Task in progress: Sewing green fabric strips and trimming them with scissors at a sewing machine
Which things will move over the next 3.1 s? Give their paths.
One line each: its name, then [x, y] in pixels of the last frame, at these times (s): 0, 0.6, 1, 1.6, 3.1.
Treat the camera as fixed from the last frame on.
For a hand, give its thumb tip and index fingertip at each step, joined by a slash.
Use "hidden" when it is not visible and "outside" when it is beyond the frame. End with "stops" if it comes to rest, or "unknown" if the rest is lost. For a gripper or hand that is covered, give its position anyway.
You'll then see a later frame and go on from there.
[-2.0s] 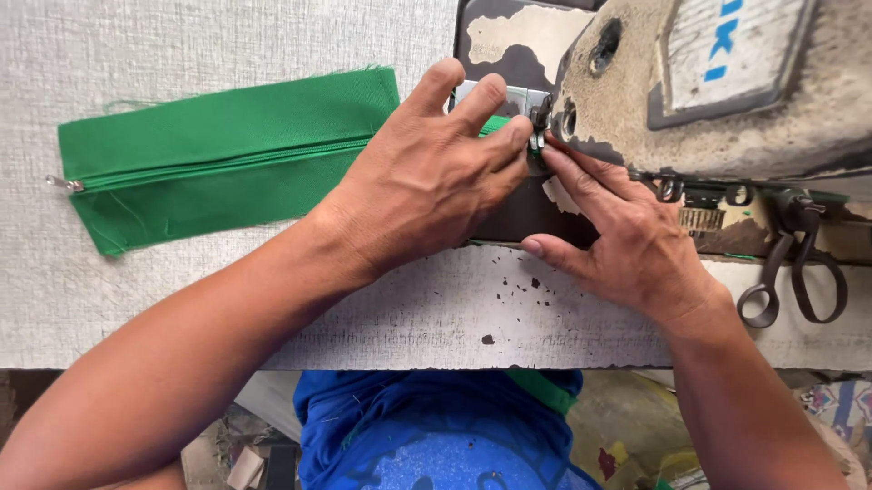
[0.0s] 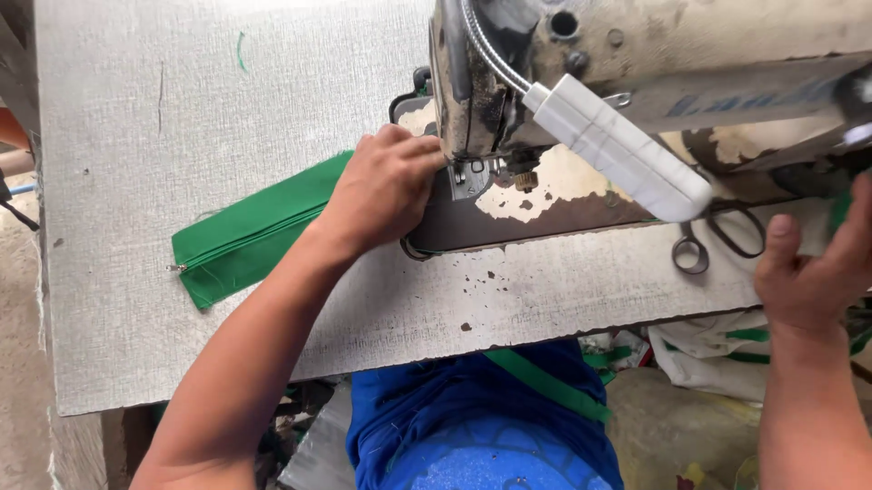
green zippered fabric panel: [266, 234] [252, 252] [180, 308] [169, 316] [202, 320]
black metal scissors: [692, 225] [714, 195] [522, 230] [464, 233] [605, 207]
left hand: [431, 172]/[451, 161] [306, 113]/[302, 110] [297, 186]/[302, 179] [304, 208]/[302, 216] [344, 302]/[313, 294]
right hand: [776, 225]/[855, 184] [627, 140]/[656, 147] [520, 251]/[504, 230] [365, 227]/[402, 233] [530, 193]/[566, 200]

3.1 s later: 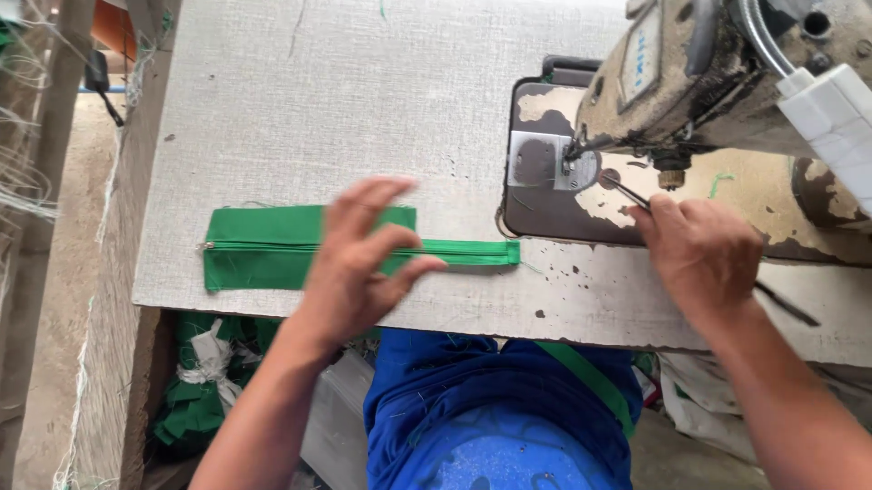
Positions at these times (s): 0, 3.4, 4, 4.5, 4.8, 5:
green zippered fabric panel: hidden outside [473, 335] [376, 199] stops
black metal scissors: [688, 240] [712, 263] stops
narrow green fabric strip: [593, 381] [593, 381] [580, 390] [571, 397] [590, 415] [612, 443]
right hand: [629, 207]/[663, 222] outside [625, 383]/[593, 329] [622, 456]/[617, 427] [630, 478]/[639, 471] [648, 474]/[644, 481]

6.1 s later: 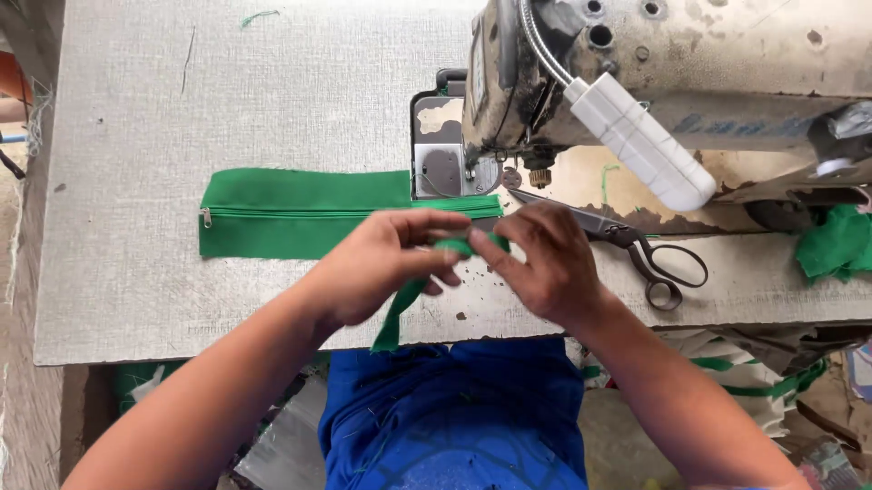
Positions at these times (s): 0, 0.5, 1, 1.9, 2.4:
green zippered fabric panel: [311, 214] [306, 223] [301, 220] [282, 204] [284, 199]
narrow green fabric strip: [411, 289] [394, 312] stops
left hand: [452, 263]/[472, 227] [461, 214]/[473, 210] [442, 218]/[457, 211] [434, 212]/[447, 205] [445, 209]/[461, 208]
right hand: [481, 243]/[478, 235] [521, 213]/[513, 200] [509, 224]/[495, 215] [494, 234]/[479, 213] [485, 238]/[477, 214]

